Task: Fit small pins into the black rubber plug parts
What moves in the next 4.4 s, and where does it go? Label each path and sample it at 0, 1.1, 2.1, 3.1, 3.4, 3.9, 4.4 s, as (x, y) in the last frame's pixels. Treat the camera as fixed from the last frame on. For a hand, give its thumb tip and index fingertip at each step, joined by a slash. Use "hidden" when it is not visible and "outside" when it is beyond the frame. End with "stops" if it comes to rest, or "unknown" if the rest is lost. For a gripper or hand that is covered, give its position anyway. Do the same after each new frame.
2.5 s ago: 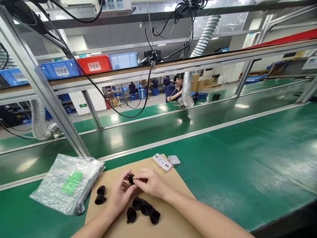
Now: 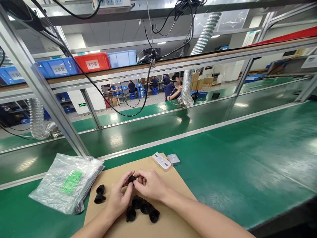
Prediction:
black rubber plug part: (132, 179) (135, 197) (139, 198) stops
left hand: (131, 184)/(133, 172) (136, 198)/(142, 188) (125, 186)/(125, 193) (134, 178)/(132, 187) (134, 179)/(132, 187) (131, 175)/(129, 184) (133, 179)/(129, 186)
right hand: (137, 182)/(135, 182) (146, 170)/(144, 172) (148, 172)/(147, 174) (136, 180)/(136, 181) (136, 179)/(135, 181) (135, 182)/(132, 185) (134, 179)/(129, 183)

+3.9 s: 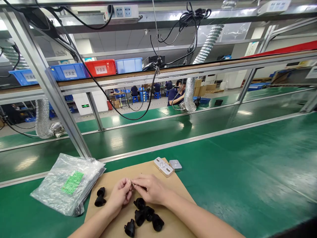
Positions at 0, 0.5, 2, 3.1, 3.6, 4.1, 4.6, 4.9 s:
black rubber plug part: (101, 192) (101, 192) (134, 181) (133, 177) (134, 180) stops
left hand: (132, 179)/(130, 188) (134, 183)/(130, 189) (131, 177)/(134, 175) (133, 180)/(134, 171) (132, 179)/(136, 175) (137, 185)/(137, 178) (134, 184)/(135, 180) (134, 185)/(136, 181)
right hand: (137, 186)/(134, 189) (136, 183)/(130, 187) (138, 182)/(137, 186) (138, 180)/(138, 181) (138, 181)/(136, 179) (140, 181)/(141, 184) (138, 186)/(137, 186) (138, 186)/(138, 186)

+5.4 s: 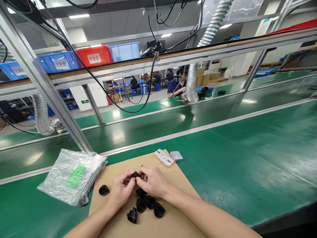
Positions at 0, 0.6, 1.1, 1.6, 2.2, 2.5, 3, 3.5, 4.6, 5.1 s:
black rubber plug part: (135, 175) (134, 198) stops
black rubber plug part: (104, 190) (104, 190) (104, 190) (104, 190) (104, 190) (104, 190) (104, 190) (104, 190) (124, 178) (135, 170)
left hand: (135, 178)/(139, 175) (134, 189)/(136, 193) (133, 181)/(133, 185) (132, 180)/(131, 185) (136, 173)/(134, 180) (135, 172)/(134, 180) (134, 170)/(131, 179) (134, 171)/(131, 179) (129, 182)/(128, 180) (135, 173)/(135, 167)

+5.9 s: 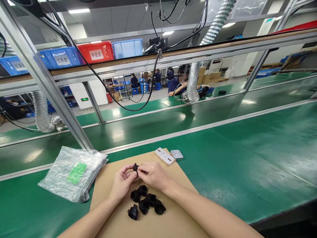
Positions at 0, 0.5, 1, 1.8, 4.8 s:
black rubber plug part: (136, 168) (135, 169) (135, 171) (134, 176) hidden
left hand: (137, 173)/(135, 166) (135, 172)/(135, 166) (136, 174)/(138, 172) (134, 179)/(136, 176) unknown
right hand: (140, 170)/(142, 176) (139, 170)/(137, 169) (140, 174)/(138, 173) (141, 179)/(139, 179) outside

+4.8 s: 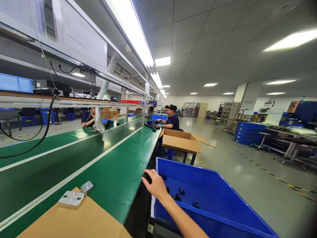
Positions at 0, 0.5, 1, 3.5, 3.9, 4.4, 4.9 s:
handful of black rubber plugs: (148, 177) (161, 194) hidden hidden hidden hidden hidden
right hand: (145, 178)/(145, 173) (162, 198)/(165, 195) (121, 192)/(120, 193) (31, 231)/(29, 237) (43, 233)/(42, 237) (47, 235)/outside outside

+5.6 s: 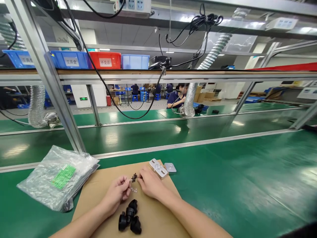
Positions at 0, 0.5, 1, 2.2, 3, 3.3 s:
black rubber plug part: (133, 205) (133, 205) (133, 205) (133, 205) (131, 193) (127, 180)
left hand: (131, 179)/(129, 186) (132, 179)/(129, 186) (131, 179)/(128, 187) (132, 182)/(128, 190) (134, 193)/(135, 194) (130, 177)/(131, 176)
right hand: (141, 179)/(141, 180) (133, 179)/(133, 181) (133, 180)/(132, 183) (134, 180)/(131, 184) (135, 176)/(133, 178) (132, 183)/(130, 186)

